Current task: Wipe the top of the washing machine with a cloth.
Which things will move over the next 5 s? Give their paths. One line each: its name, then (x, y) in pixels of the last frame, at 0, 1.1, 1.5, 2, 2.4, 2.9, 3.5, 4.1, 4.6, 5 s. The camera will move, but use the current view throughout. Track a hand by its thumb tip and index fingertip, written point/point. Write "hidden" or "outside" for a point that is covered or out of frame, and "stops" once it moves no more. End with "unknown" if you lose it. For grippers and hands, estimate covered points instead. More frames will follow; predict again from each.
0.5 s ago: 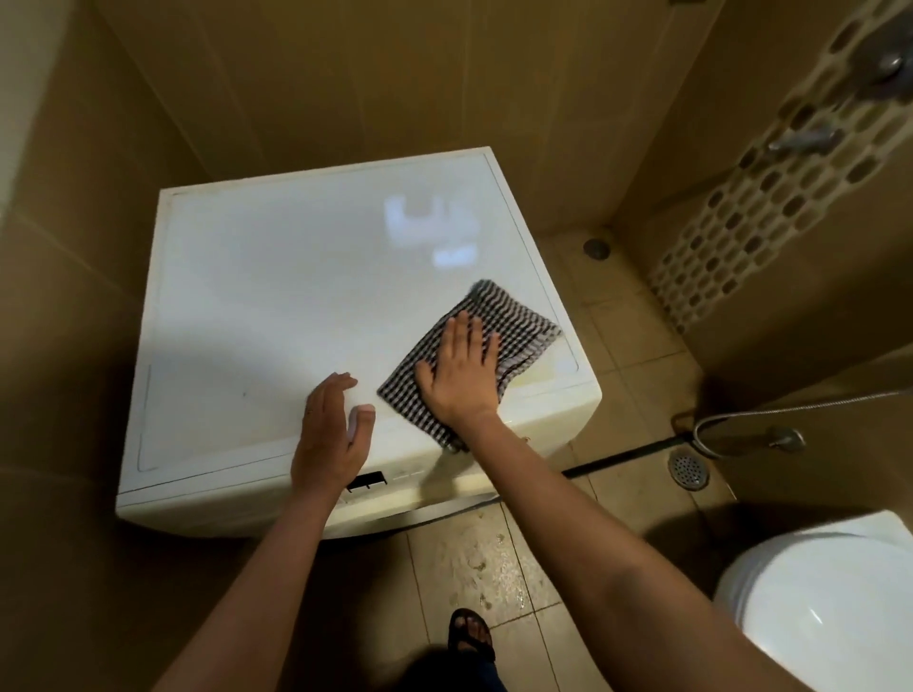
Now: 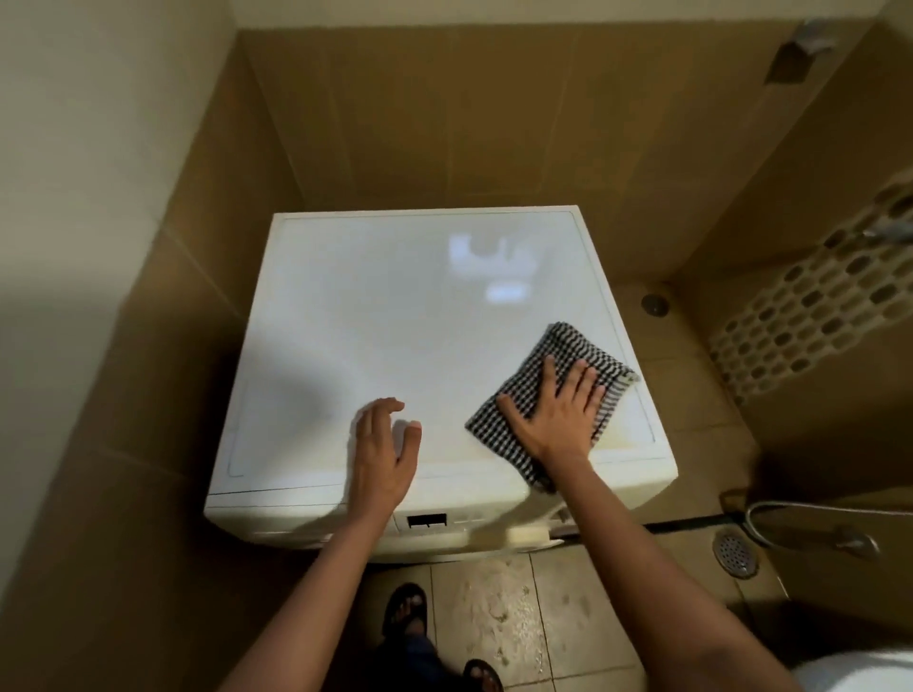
black and white checkered cloth: (551, 402) (371, 397) (494, 279) (450, 240) (310, 292) (311, 406) (383, 437) (399, 449) (415, 423) (413, 436)
left hand: (411, 420)/(401, 408) (275, 315)/(265, 311) (299, 289)/(287, 278) (293, 269)/(285, 263) (268, 273)/(267, 272) (260, 351)/(261, 352) (302, 446)/(332, 408) (313, 485)/(340, 441) (323, 425)/(338, 420) (348, 443)/(355, 434)
right hand: (503, 395)/(555, 355) (335, 418)/(346, 363) (460, 274)/(492, 250) (410, 232)/(452, 214) (271, 305)/(282, 266) (279, 442)/(269, 384) (411, 516)/(365, 446) (469, 498)/(417, 487) (493, 351)/(471, 371) (473, 400)/(471, 378)

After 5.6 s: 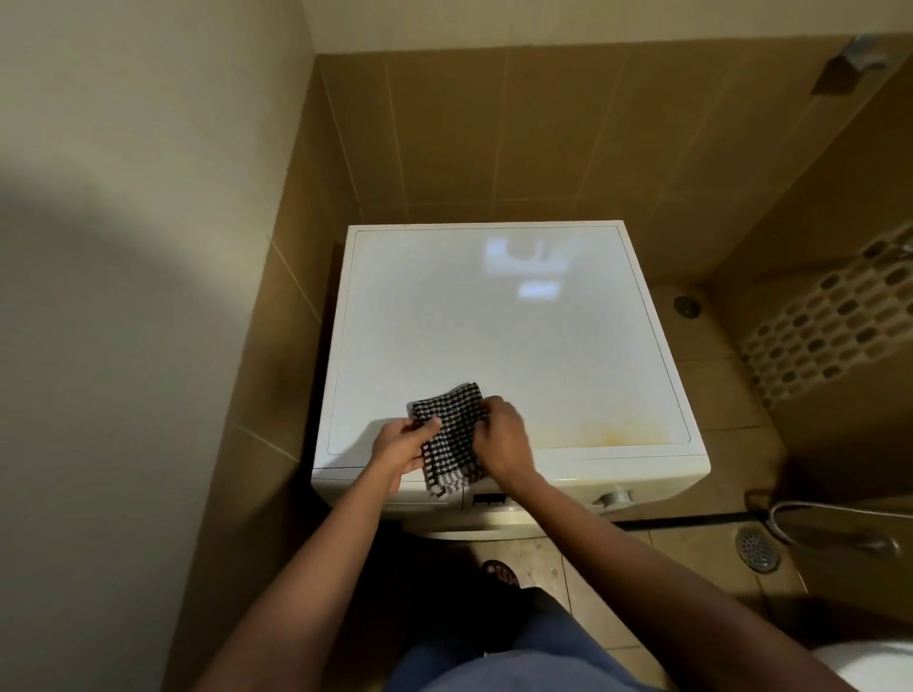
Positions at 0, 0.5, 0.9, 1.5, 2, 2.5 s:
black and white checkered cloth: (449, 435) (498, 422) (725, 488) outside hidden hidden
left hand: (439, 422)/(433, 425) (479, 409)/(477, 399) (718, 447)/(716, 438) outside unknown
right hand: (484, 419)/(482, 406) (519, 412)/(505, 414) (766, 499)/(732, 469) outside unknown

